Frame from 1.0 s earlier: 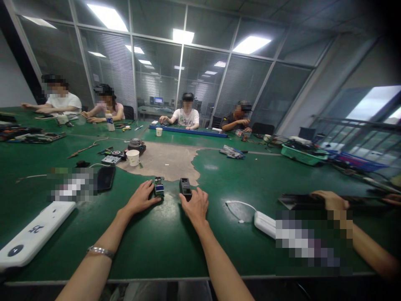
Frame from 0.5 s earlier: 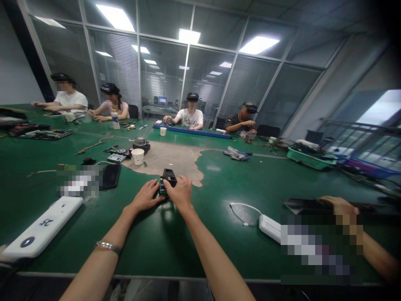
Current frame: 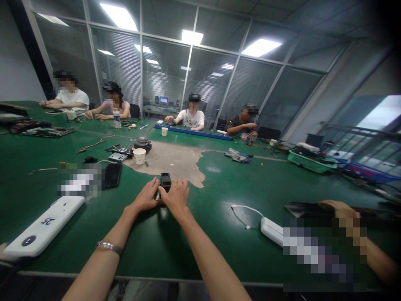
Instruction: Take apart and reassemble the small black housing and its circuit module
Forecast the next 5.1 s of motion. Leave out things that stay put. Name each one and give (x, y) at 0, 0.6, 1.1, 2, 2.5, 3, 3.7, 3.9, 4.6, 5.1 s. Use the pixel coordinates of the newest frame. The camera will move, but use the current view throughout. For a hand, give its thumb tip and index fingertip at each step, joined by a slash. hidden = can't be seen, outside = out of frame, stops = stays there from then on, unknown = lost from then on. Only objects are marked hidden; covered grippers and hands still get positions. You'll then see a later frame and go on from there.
small black housing: (165, 181) (166, 184) (190, 186) (190, 187) (184, 181) (169, 180) (167, 184) (167, 184) (189, 187) (190, 188)
right hand: (162, 186)/(171, 186) (162, 190)/(171, 188) (187, 190)/(193, 189) (187, 195)/(194, 194) (183, 186)/(188, 186) (165, 183)/(173, 183) (162, 192)/(172, 189) (163, 188)/(171, 187) (187, 193)/(192, 193) (185, 196)/(195, 193)

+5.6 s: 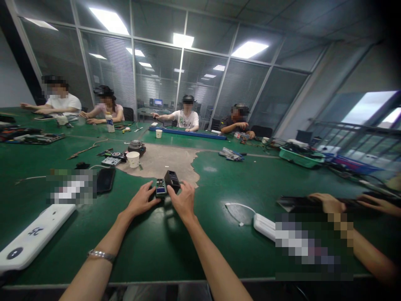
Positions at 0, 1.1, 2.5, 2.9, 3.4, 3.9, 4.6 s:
small black housing: (172, 181) (160, 187) (182, 189) (182, 189) (182, 188) (165, 182) (160, 188)
right hand: (170, 187)/(177, 186) (155, 192)/(165, 191) (179, 195)/(186, 195) (179, 196)/(186, 195) (179, 196)/(185, 195) (163, 186)/(169, 186) (155, 195)/(165, 193)

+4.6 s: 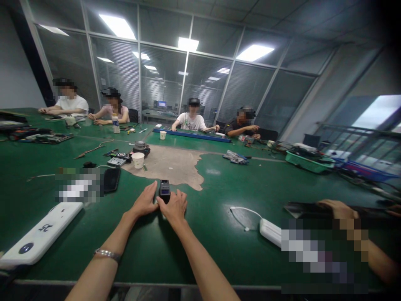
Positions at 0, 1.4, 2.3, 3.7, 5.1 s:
small black housing: (165, 189) (186, 188) (186, 191) (165, 189) (186, 190)
right hand: (160, 196)/(169, 194) (183, 193)/(189, 194) (183, 196)/(189, 196) (160, 196)/(169, 196) (181, 197)/(190, 195)

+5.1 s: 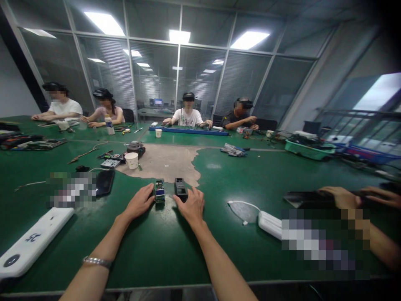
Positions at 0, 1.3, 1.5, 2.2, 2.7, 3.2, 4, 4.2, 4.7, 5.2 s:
small black housing: (180, 188) (160, 183) (159, 186) (158, 189) (160, 186) (182, 187) (181, 189) (181, 189) (181, 190) (165, 184)
left hand: (154, 196)/(156, 186) (154, 196)/(157, 188) (153, 196)/(156, 186) (153, 197)/(157, 186) (154, 196)/(157, 187) (154, 196)/(158, 187) (154, 196)/(157, 187) (153, 199)/(156, 187) (159, 206)/(157, 187) (158, 204)/(159, 189)
right hand: (176, 196)/(185, 193) (157, 188)/(164, 188) (155, 192)/(162, 192) (154, 197)/(163, 195) (157, 191)/(164, 190) (180, 193)/(186, 193) (178, 196)/(186, 194) (179, 196)/(186, 193) (179, 197)/(185, 194) (162, 189)/(169, 188)

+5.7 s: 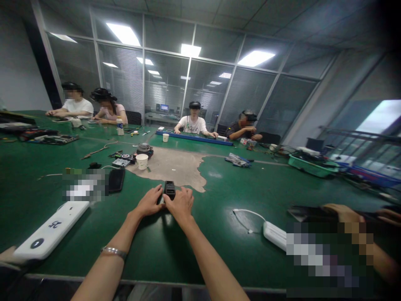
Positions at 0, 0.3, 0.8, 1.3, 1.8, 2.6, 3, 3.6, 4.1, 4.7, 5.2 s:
small black housing: (169, 190) (169, 191) (170, 191) (171, 187) (189, 192) (189, 192) (174, 187) (172, 185) (169, 190) (169, 191) (176, 180)
right hand: (166, 195)/(174, 195) (165, 195)/(175, 195) (164, 196)/(174, 196) (168, 189)/(175, 191) (187, 195)/(192, 198) (187, 198)/(192, 197) (172, 191)/(177, 191) (170, 188)/(176, 187) (165, 196)/(173, 196) (164, 196)/(173, 196) (175, 184)/(180, 185)

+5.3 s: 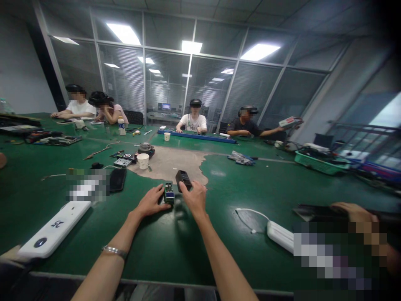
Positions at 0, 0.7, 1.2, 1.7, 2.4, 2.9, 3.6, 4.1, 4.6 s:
small black housing: (183, 180) (188, 191) (188, 192) (180, 191) (169, 191) (169, 190) (189, 186) (189, 192) (189, 193)
right hand: (182, 183)/(186, 184) (184, 198)/(191, 197) (185, 199)/(191, 198) unknown

